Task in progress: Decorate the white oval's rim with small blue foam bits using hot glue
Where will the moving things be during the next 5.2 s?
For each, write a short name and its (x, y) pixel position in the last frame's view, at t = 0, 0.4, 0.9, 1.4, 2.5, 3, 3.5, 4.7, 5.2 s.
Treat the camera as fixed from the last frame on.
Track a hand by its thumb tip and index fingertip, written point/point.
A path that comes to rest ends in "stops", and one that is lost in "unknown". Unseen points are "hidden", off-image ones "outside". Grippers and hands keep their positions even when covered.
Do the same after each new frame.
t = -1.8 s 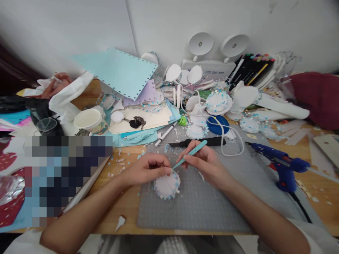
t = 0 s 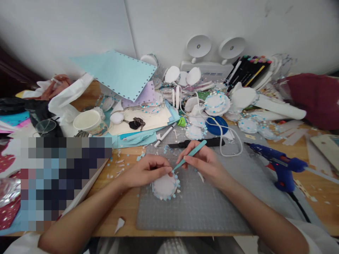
teal tweezers: (191, 155) (187, 156) (188, 156) (203, 148) (194, 155) (200, 154) (201, 154) (185, 168) (161, 176)
white oval with blue-dotted rim: (165, 184) (163, 185) (163, 185) (165, 191) stops
small blue foam bit: hidden hidden hidden hidden (168, 157) (177, 166) (176, 169) (166, 150) (165, 149)
left hand: (173, 171)/(171, 178) (172, 176)/(169, 181) (172, 175)/(169, 180) (173, 181)/(170, 185) (165, 159)/(169, 159) (172, 169)/(172, 172) (174, 171)/(176, 172) (171, 163)/(172, 173) (161, 151)/(164, 160)
right hand: (185, 157)/(187, 156) (183, 156)/(186, 158) (185, 157)/(187, 158) (205, 145)/(205, 146) (188, 157)/(188, 154) (201, 148)/(202, 151) (199, 153)/(198, 155) (184, 169)/(180, 173) (222, 183)/(217, 177)

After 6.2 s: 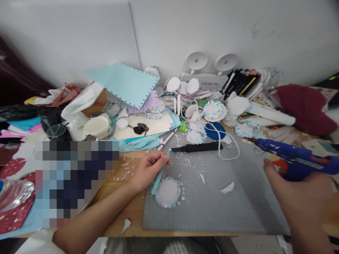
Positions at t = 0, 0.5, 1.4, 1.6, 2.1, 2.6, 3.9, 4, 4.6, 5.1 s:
teal tweezers: (160, 175) (157, 179) (157, 180) (157, 180) (159, 179) (163, 174) (199, 153) (196, 155) (193, 159) (193, 159)
blue hot glue gun: (297, 157) (208, 154) (210, 154) (210, 154) (266, 155) (274, 169) stops
white oval with blue-dotted rim: (168, 192) (168, 192) (168, 192) (168, 192) (168, 192) (168, 192) (168, 192) (169, 192) (169, 186) (170, 185)
small blue foam bit: (169, 151) (172, 157) (173, 158) (173, 159) (169, 154) hidden (180, 165) (180, 170) (180, 176) (181, 176)
left hand: (170, 155)/(169, 166) (173, 162)/(167, 173) (173, 164)/(168, 175) (172, 165)/(168, 175) (170, 159)/(167, 170) (167, 153)/(168, 162) (174, 177)/(173, 182) (174, 178)/(172, 183) (175, 174)/(172, 180) (176, 173)/(172, 180)
right hand: (263, 162)/(281, 171) (203, 160)/(211, 169) (206, 160)/(214, 168) (206, 160)/(214, 169) (246, 157)/(256, 164) (271, 197)/(271, 194) (198, 151)/(197, 152) (195, 153)/(194, 154) (190, 156)/(191, 160) (191, 156)/(190, 159)

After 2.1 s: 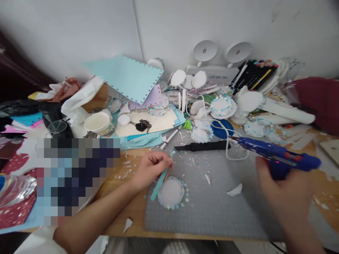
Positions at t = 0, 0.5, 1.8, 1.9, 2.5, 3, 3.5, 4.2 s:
teal tweezers: (161, 180) (165, 175) (206, 153) (201, 155) (199, 159) stops
blue hot glue gun: (281, 157) (287, 172) stops
white oval with blue-dotted rim: (171, 192) (171, 192) (171, 192) (171, 193) (172, 186) stops
small blue foam bit: (173, 153) hidden (185, 165) (184, 171) (184, 178) stops
left hand: (173, 159)/(170, 170) (170, 152)/(172, 162) (177, 178)/(176, 183) (177, 178)/(175, 184) (179, 174)/(175, 181) stops
right hand: (257, 158)/(268, 166) (285, 204)/(285, 199) (205, 151)/(203, 151) (201, 153)/(199, 154) (196, 156)/(196, 160) (196, 156)/(195, 159) stops

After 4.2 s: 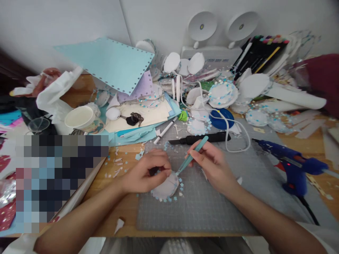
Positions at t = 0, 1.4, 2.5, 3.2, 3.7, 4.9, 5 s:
teal tweezers: (193, 155) (214, 142) hidden (195, 156) (187, 169) stops
white oval with blue-dotted rim: (165, 184) (174, 189) (158, 224) stops
white tissue: (57, 93) (57, 93) (57, 93) (15, 110) (155, 198) (2, 139) outside
left hand: (172, 171)/(167, 179) (174, 172)/(178, 172) (159, 194)/(170, 183) outside (97, 203)/(106, 198) outside outside
right hand: (191, 151)/(190, 153) (215, 136)/(210, 139) (330, 122)/(329, 117) (197, 159)/(182, 156) (184, 216)/(200, 149) unknown

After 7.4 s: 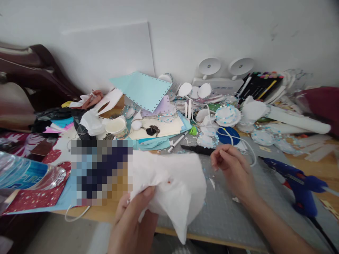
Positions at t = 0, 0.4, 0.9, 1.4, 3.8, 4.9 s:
teal tweezers: (198, 169) (198, 169) (198, 169) (198, 169) (225, 195) (239, 149)
torn white tissue piece: (168, 187) (192, 208) (187, 196) (57, 96) hidden hidden
left hand: (138, 220)/(138, 201) (178, 188)/(184, 195) (181, 188)/(184, 180) (71, 115)/(67, 105) (133, 239)/(134, 207) (180, 157)/(183, 156)
right hand: (219, 151)/(216, 158) (214, 183)/(191, 176) (207, 181)/(203, 195) (218, 161)/(214, 165) (233, 192)/(229, 194) (250, 153)/(248, 148)

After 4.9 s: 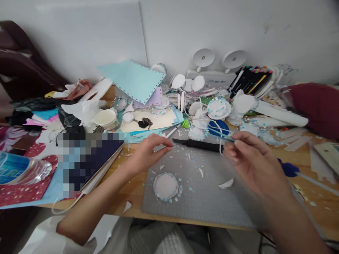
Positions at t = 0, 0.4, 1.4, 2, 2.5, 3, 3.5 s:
teal tweezers: (225, 139) (215, 147) (211, 133) (198, 143) (191, 151) (196, 147) (192, 147)
left hand: (171, 148)/(173, 148) (170, 149)/(167, 153) (157, 130)/(157, 137) (164, 137)/(163, 143) (167, 139)/(170, 140) (151, 134)/(155, 144) (159, 138)/(156, 137)
right hand: (234, 142)/(234, 138) (210, 150)/(210, 150) (217, 134)/(216, 133) (193, 147)/(193, 146) (186, 153)/(184, 151) (188, 149)/(186, 148) (186, 149)/(184, 148)

